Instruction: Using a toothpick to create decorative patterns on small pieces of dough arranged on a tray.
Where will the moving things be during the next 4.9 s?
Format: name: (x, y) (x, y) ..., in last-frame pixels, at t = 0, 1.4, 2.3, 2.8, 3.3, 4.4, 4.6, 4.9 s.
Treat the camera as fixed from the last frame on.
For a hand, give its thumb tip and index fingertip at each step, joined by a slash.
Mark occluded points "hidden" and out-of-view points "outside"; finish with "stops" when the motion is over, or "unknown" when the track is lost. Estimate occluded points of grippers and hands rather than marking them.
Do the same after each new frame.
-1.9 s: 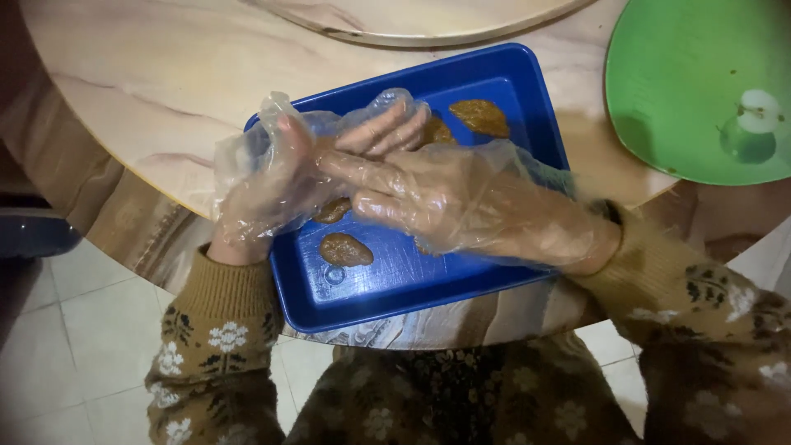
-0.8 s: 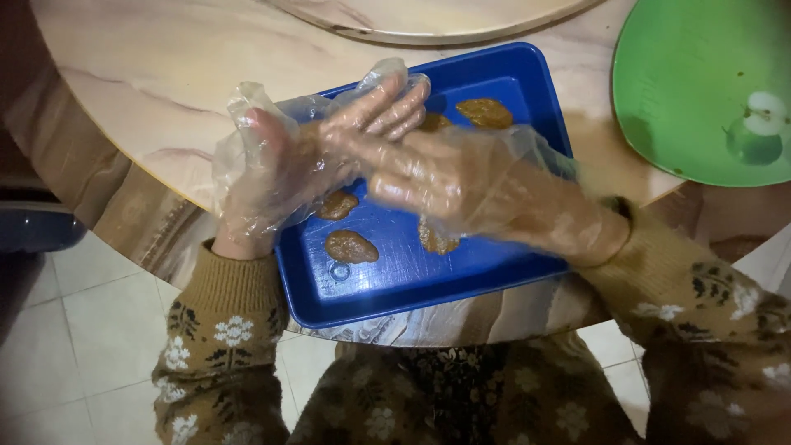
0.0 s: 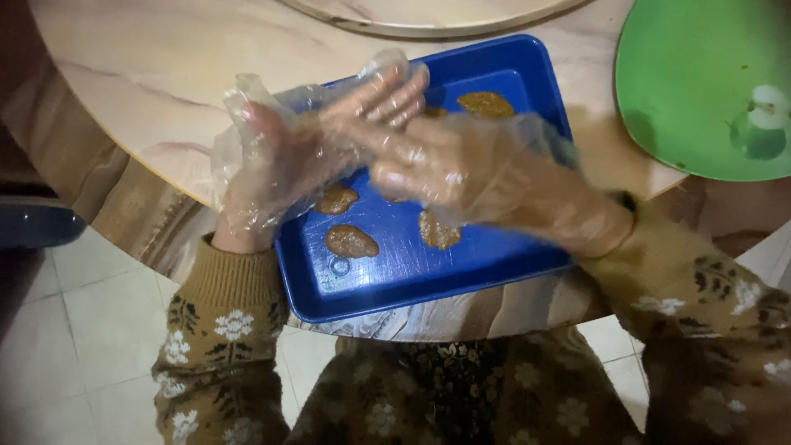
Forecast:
left hand: (251, 109)/(399, 68) (249, 102)/(367, 56) (200, 85)/(286, 40) (271, 46)/(286, 16) (341, 81)/(319, 69) (340, 93)/(331, 47) stops
right hand: (384, 169)/(364, 141) (442, 98)/(422, 116) (452, 131)/(407, 137) (443, 145)/(417, 135) (499, 159)/(499, 164) (442, 154)/(438, 164) (444, 159)/(441, 174) (445, 157)/(442, 173)

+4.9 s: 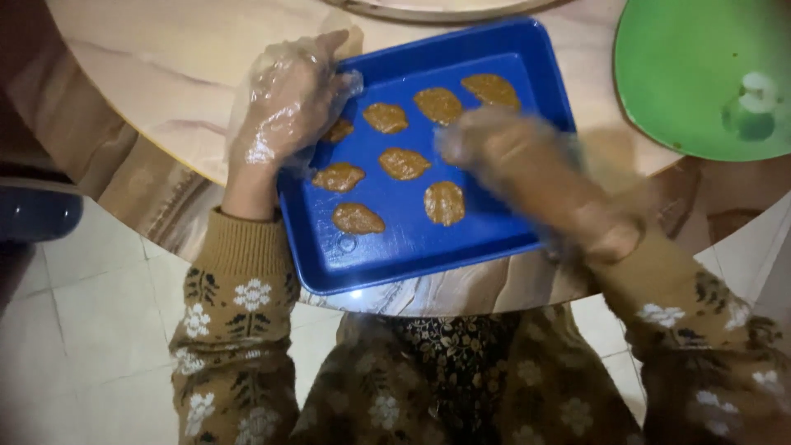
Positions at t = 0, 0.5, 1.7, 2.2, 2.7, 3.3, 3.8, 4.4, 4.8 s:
wooden toothpick: hidden (493, 157) hidden hidden hidden hidden (448, 113) (449, 134) (443, 125)
left hand: (348, 72)/(341, 29) (352, 79)/(334, 64) (354, 80)/(338, 65) (352, 84)/(329, 82) (355, 81)/(335, 69) (355, 80)/(350, 40) (337, 80)/(361, 53) (360, 89)/(361, 57) (361, 70)/(343, 57)
right hand: (451, 135)/(446, 154) (504, 168)/(487, 152) (506, 189)/(480, 180) (497, 161)/(471, 152) (503, 170)/(470, 147) outside/(597, 5) (484, 92)/(460, 100) (473, 105)/(465, 124) (492, 110)/(469, 118)

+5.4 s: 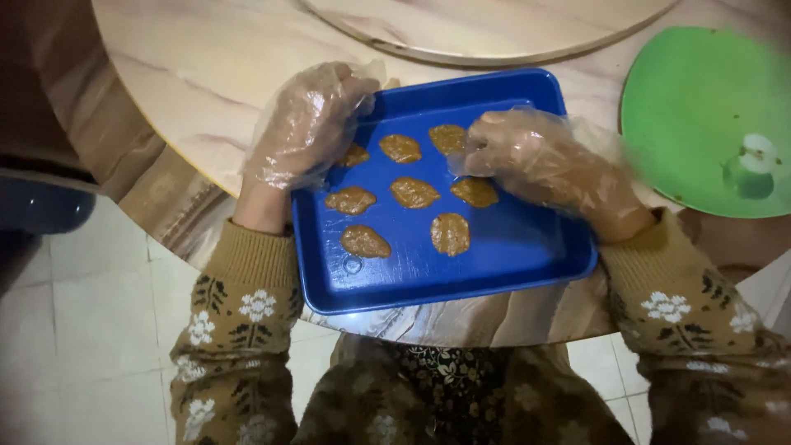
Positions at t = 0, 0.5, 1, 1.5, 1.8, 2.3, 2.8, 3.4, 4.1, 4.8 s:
left hand: (349, 99)/(371, 94) (364, 100)/(374, 89) (366, 100)/(373, 97) (368, 106)/(368, 106) (366, 107)/(361, 107) (364, 106)/(370, 92) (359, 104)/(365, 100) (361, 104)/(368, 89) (350, 112)/(369, 87) (349, 114)/(368, 89)
right hand: (484, 159)/(460, 168) (482, 160)/(454, 173) (479, 165)/(477, 170) (473, 174)/(467, 178) (478, 164)/(476, 177) (486, 164)/(465, 171) (484, 165)/(459, 168) (520, 156)/(481, 149) (545, 134)/(482, 128) (535, 143)/(483, 132)

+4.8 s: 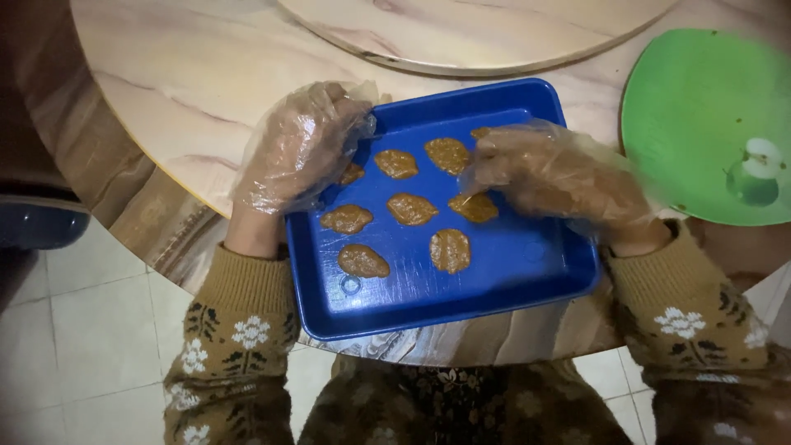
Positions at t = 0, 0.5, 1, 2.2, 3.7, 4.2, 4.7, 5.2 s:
wooden toothpick: (468, 198) (470, 197) (472, 194) (469, 159) (460, 196) stops
left hand: (344, 128)/(363, 102) (360, 122)/(365, 103) (352, 122)/(363, 105) (351, 129)/(363, 103) (356, 112)/(355, 118) (362, 115)/(362, 110) (359, 117)/(359, 109) (350, 120)/(353, 119)
right hand: (538, 158)/(484, 146) (528, 165)/(503, 139) (534, 159)/(481, 142) (506, 154)/(490, 151) (508, 173)/(491, 133) (503, 185)/(473, 178) (498, 175)/(470, 173) (473, 181)/(456, 181)

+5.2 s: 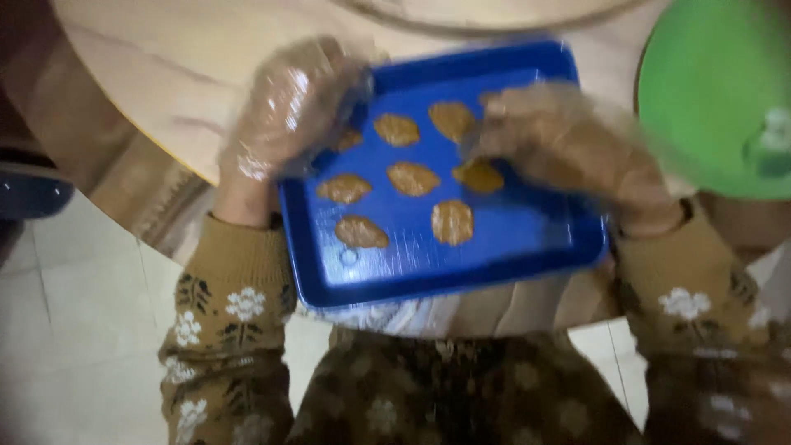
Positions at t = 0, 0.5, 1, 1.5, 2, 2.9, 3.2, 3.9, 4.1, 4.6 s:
left hand: (349, 91)/(353, 91) (359, 84)/(362, 78) (361, 87)/(359, 94) (359, 85)/(362, 87) (360, 84)/(364, 79) (360, 83)/(361, 77) (356, 84)/(358, 83) (357, 80)/(360, 76) (359, 80)/(357, 76) (357, 79)/(355, 64)
right hand: (479, 158)/(461, 159) (512, 167)/(482, 129) (503, 163)/(474, 140) (503, 165)/(477, 143) (507, 145)/(477, 159) (447, 116)/(451, 136) (478, 127)/(483, 136) (513, 166)/(479, 162) (513, 169)/(470, 156) (476, 153)/(467, 163)

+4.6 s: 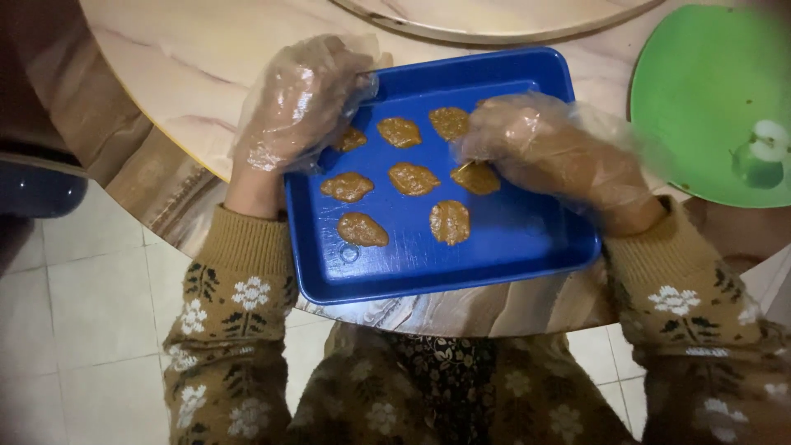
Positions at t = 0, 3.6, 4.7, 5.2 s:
wooden toothpick: (462, 167) (479, 173) (459, 171) (461, 160)
left hand: (361, 72)/(359, 59) (361, 55)/(350, 80) (377, 94)/(373, 66) (377, 92)/(365, 77)
right hand: (474, 146)/(465, 157) (496, 159)/(485, 163) (491, 156)/(476, 165) (507, 148)/(470, 143)

